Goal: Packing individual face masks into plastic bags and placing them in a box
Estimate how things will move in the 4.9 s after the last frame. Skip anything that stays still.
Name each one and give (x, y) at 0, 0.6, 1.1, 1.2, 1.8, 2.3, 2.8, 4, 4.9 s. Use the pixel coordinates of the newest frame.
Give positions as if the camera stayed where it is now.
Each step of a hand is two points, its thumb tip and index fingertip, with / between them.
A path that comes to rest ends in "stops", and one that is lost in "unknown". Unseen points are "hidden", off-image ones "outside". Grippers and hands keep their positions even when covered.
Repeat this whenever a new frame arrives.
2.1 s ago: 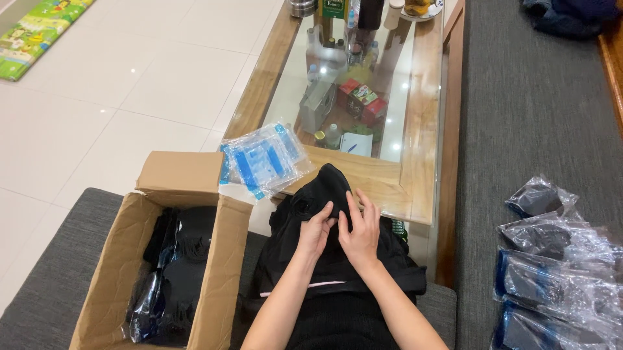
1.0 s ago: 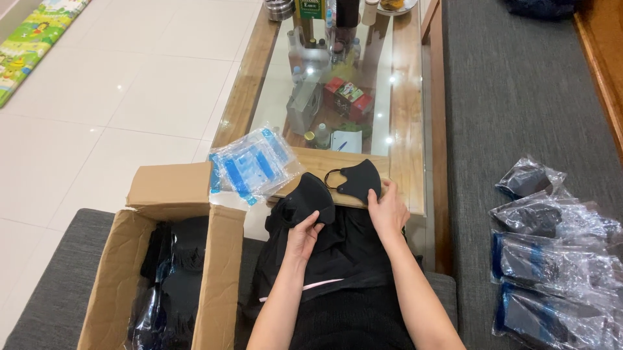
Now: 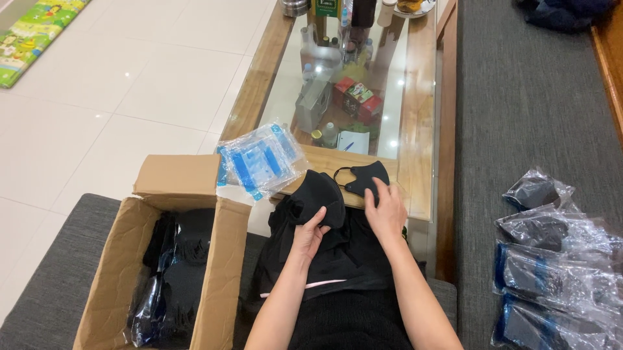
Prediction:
black face mask: (369, 180) (381, 178) (381, 178) (381, 178) hidden hidden hidden hidden hidden
black face mask: hidden (321, 197) (338, 186) (356, 175) (374, 178) (371, 178) (380, 177) (380, 177) hidden
black face mask: hidden hidden hidden hidden hidden hidden hidden (328, 198) (379, 179)
left hand: (325, 211)/(317, 200) (333, 216)/(322, 206) (328, 210)/(323, 205) (324, 208)/(318, 204) (324, 205)/(320, 204) (322, 206)/(318, 201) (327, 209)/(331, 204) (330, 213)/(331, 206) (333, 211)/(326, 204)
right hand: (368, 192)/(374, 180) (329, 197)/(330, 190) (354, 196)/(356, 190) (366, 192)/(366, 187) (383, 191)/(399, 181) (377, 194)/(383, 184) (355, 187)/(359, 172) (347, 203)/(346, 195) (383, 191)/(394, 180)

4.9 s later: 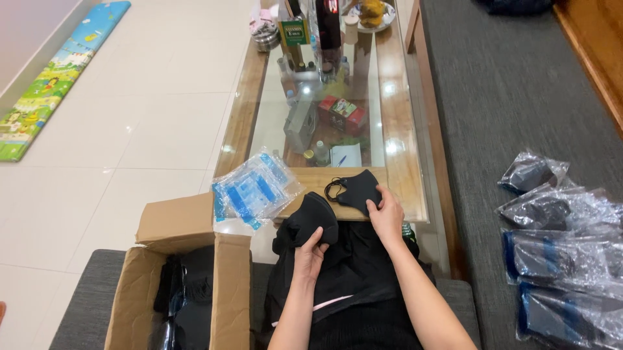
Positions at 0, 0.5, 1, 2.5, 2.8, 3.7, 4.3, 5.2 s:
black face mask: hidden hidden hidden hidden hidden hidden (316, 226) (348, 185)
left hand: (322, 230)/(314, 224) (321, 234)/(324, 229) (325, 237)/(325, 229) (323, 228)/(317, 226) (326, 229)/(318, 224) (323, 236)/(324, 229) (326, 237)/(328, 231) (322, 227)/(317, 226)
right hand: (368, 202)/(377, 189) (340, 204)/(341, 192) (314, 216)/(309, 206) (368, 204)/(380, 194) (368, 204)/(379, 189) (338, 209)/(336, 198) (323, 222)/(322, 211) (362, 198)/(367, 193)

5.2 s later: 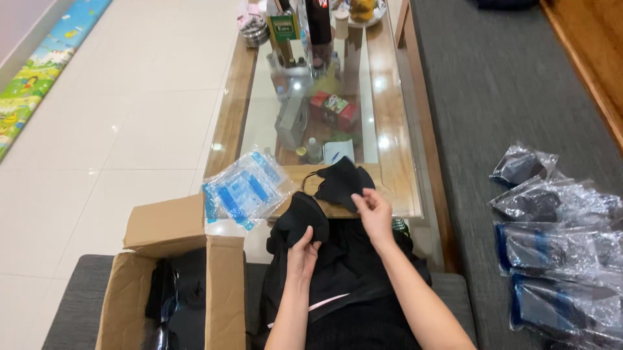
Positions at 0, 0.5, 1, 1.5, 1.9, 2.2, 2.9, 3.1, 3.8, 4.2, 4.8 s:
black face mask: (340, 184) (353, 185) (350, 192) (352, 195) (352, 195) (352, 195) hidden hidden hidden hidden hidden
black face mask: hidden hidden hidden hidden (306, 225) (303, 219) (345, 189) (353, 189) (353, 193) stops
left hand: (314, 227)/(309, 225) (315, 223)/(309, 221) (312, 233)/(314, 225) (319, 237)/(318, 229) (320, 237)/(322, 233) (311, 233)/(313, 227) (308, 238)/(308, 232) (310, 235)/(310, 227) (316, 236)/(315, 227) stops
right hand: (353, 197)/(359, 192) (364, 197)/(373, 188) (363, 203)/(367, 191) (313, 218)/(310, 191) (312, 222)/(311, 208) (317, 234)/(317, 222) (356, 202)/(363, 196) (364, 199)/(371, 192) (364, 200)/(370, 186) (314, 222)/(310, 200) (324, 238)/(324, 228)

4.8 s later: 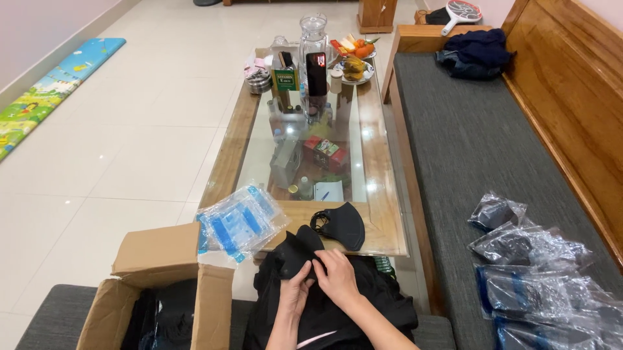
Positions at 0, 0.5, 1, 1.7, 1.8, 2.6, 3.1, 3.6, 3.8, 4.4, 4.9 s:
stack of black face masks: (292, 257) (289, 254) (292, 250) (306, 252) (309, 251) (301, 241) (288, 249) (280, 248) (287, 246) (295, 245) (302, 246)
black face mask: (300, 249) (328, 218) (340, 219) (339, 215) (339, 215) (339, 215) (339, 215) hidden hidden hidden hidden
black face mask: hidden hidden hidden hidden hidden (310, 230) (309, 227) (341, 215) (343, 216) (340, 215) (344, 204)
left hand: (308, 266)/(306, 259) (300, 264)/(292, 257) (301, 261)/(303, 253) (312, 262)/(312, 251) (315, 263)/(312, 250) (311, 255)/(307, 250) (299, 259)/(297, 254) (287, 260)/(285, 253) (293, 258)/(294, 256) (302, 256)/(302, 248) (313, 263)/(307, 257)
right hand: (316, 263)/(316, 253) (341, 231)/(345, 227) (359, 228)/(367, 217) (358, 259)/(356, 250) (345, 251)/(347, 233) (318, 233)/(320, 222) (328, 232)/(327, 226) (353, 228)/(358, 220) (353, 230)/(361, 215) (351, 226)/(357, 214) (321, 227)/(317, 219)

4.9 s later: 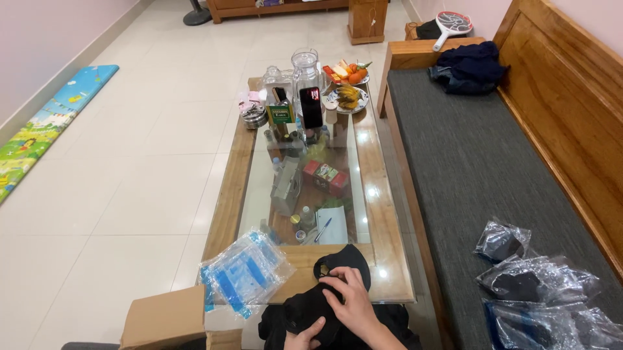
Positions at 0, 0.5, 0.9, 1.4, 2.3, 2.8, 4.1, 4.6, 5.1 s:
stack of black face masks: (307, 307) (295, 297) (287, 304) (282, 310) (301, 306) (310, 303) (291, 308) (276, 307) (285, 306)
black face mask: hidden (307, 287) (303, 298) (348, 268) (346, 267) (351, 267) (351, 267) hidden hidden
black face mask: hidden hidden hidden hidden hidden hidden (305, 297) (343, 264) (343, 262)
left hand: (320, 321)/(313, 311) (310, 308)/(307, 298) (302, 316)/(302, 308) (292, 322)/(287, 315) (310, 318)/(309, 311) (319, 321)/(315, 308) (305, 319)/(299, 307) (287, 320)/(282, 311) (296, 320)/(289, 309)
right hand: (326, 293)/(322, 283) (321, 306)/(321, 297) (324, 297)/(319, 290) (363, 277)/(366, 270) (348, 288)/(351, 266) (329, 302)/(329, 270) (328, 295)/(325, 287) (359, 278)/(359, 273) (342, 285)/(346, 260)

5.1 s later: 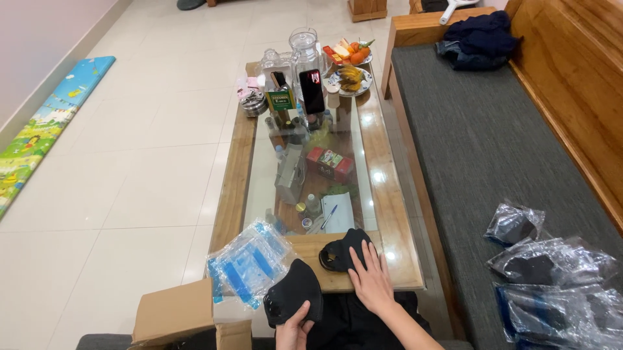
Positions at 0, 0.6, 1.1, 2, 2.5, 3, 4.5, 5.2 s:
stack of black face masks: (294, 293) (312, 289) (304, 296) (281, 297) (287, 299) (292, 298) (299, 293) (276, 301)
black face mask: hidden hidden (312, 286) (330, 254) (351, 252) (350, 249) (355, 254) hidden
black face mask: hidden hidden hidden hidden hidden hidden (308, 284) (346, 249)
left hand: (305, 306)/(298, 296) (320, 303)/(313, 292) (319, 303)/(308, 288) (292, 308)/(285, 299) (298, 311)/(292, 302) (303, 311)/(300, 304) (314, 303)/(310, 292) (286, 311)/(278, 300)
right hand: (350, 271)/(352, 246) (343, 264)/(346, 243) (326, 292)/(322, 284) (351, 269)/(350, 263) (368, 267)/(369, 261) (351, 273)/(352, 249) (326, 305)/(322, 293) (358, 264)/(358, 260)

